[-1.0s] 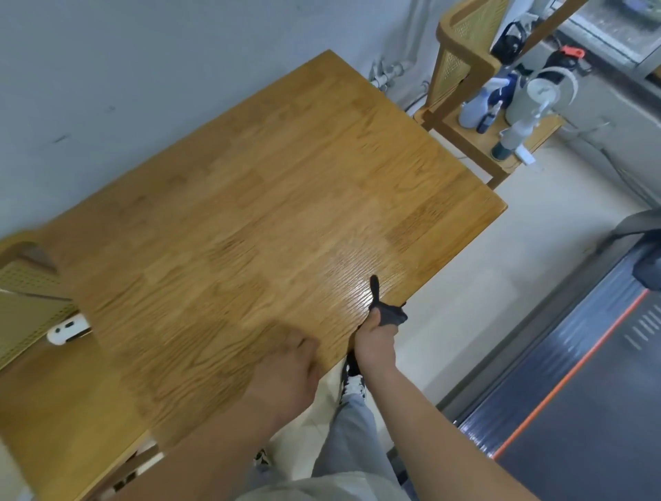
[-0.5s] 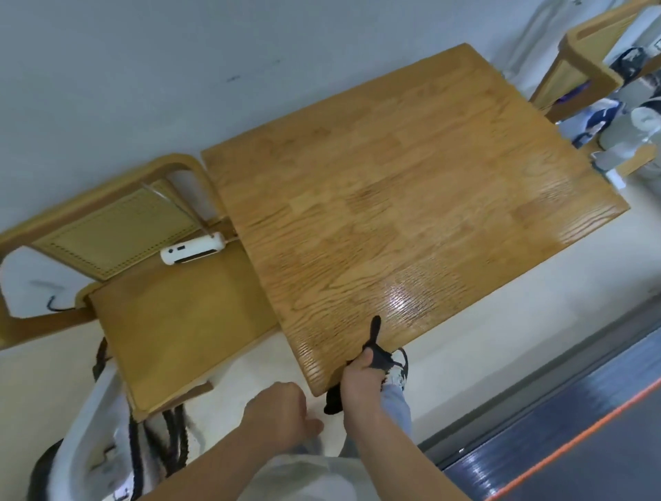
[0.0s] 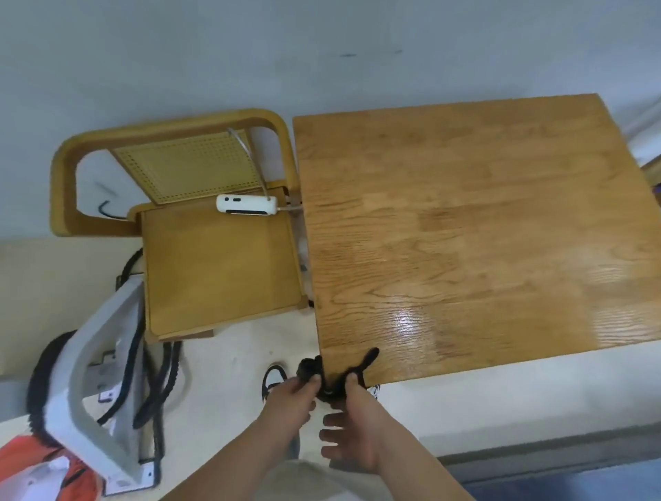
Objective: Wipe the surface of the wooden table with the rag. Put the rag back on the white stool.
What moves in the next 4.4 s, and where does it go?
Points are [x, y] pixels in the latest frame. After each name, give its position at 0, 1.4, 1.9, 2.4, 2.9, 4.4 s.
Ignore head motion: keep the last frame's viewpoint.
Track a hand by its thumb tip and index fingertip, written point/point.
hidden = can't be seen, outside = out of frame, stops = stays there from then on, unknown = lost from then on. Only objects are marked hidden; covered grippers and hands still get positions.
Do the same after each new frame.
dark gray and green rag: [330, 380] [308, 336] [305, 309] [298, 187] [299, 104] [306, 325]
left hand: [318, 377]/[321, 389] [317, 337]/[322, 340] [316, 312]/[309, 305] [315, 204]/[304, 186] [308, 109]/[304, 107] [300, 325]/[306, 310]
right hand: [346, 368]/[319, 406] [374, 336]/[363, 279] [342, 251]/[342, 215] [347, 225]/[335, 151] [349, 224]/[336, 151] [322, 280]/[320, 261]

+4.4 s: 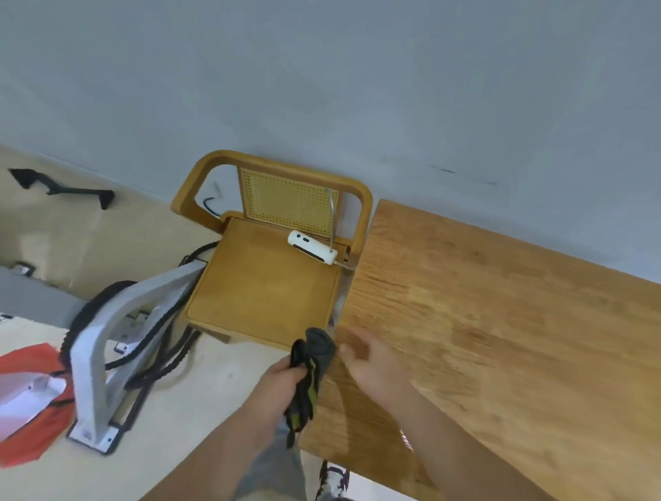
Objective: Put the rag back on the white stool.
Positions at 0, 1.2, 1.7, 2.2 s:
dark gray and green rag: [309, 374] outside outside outside
left hand: [305, 370]/[316, 360] outside outside outside
right hand: [341, 341]/[347, 324] outside outside outside

